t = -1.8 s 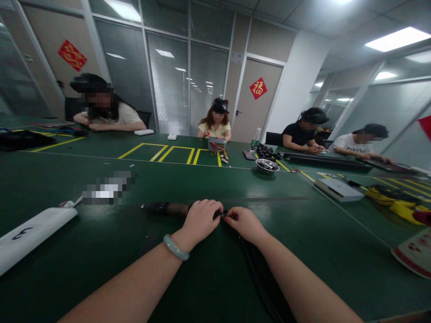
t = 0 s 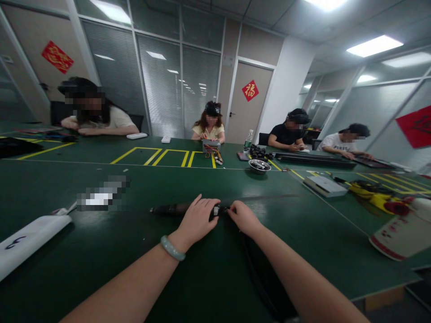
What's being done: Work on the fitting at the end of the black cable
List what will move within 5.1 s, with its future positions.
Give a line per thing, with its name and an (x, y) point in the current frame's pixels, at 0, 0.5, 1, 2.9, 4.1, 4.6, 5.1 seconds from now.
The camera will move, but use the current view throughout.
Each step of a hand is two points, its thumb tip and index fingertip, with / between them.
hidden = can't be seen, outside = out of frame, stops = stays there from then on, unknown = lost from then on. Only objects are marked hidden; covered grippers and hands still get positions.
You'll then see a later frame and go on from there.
black electric screwdriver with cable: (185, 210) (295, 214) (316, 218) (253, 208) (182, 215) (175, 217) (172, 218)
left hand: (217, 217)/(221, 202) (217, 219)/(219, 203) (220, 223)/(219, 208) (223, 215)/(225, 198) (221, 224)/(220, 216) (217, 220)/(215, 214) (214, 219)/(214, 214)
right hand: (231, 210)/(233, 213) (333, 233)/(336, 241) (349, 239)/(354, 241) (266, 218)/(268, 209) unknown

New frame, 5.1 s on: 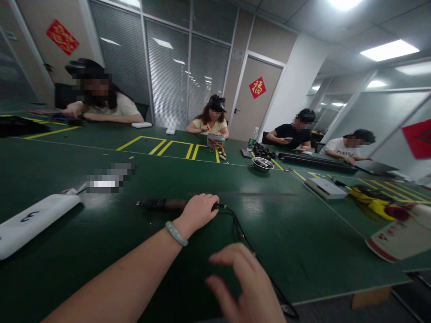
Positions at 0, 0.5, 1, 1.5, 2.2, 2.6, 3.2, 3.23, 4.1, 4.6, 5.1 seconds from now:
small silver metal fitting: hidden hidden (220, 217) (226, 208) (223, 202) (224, 210) (223, 209) (223, 209) (221, 209) hidden hidden

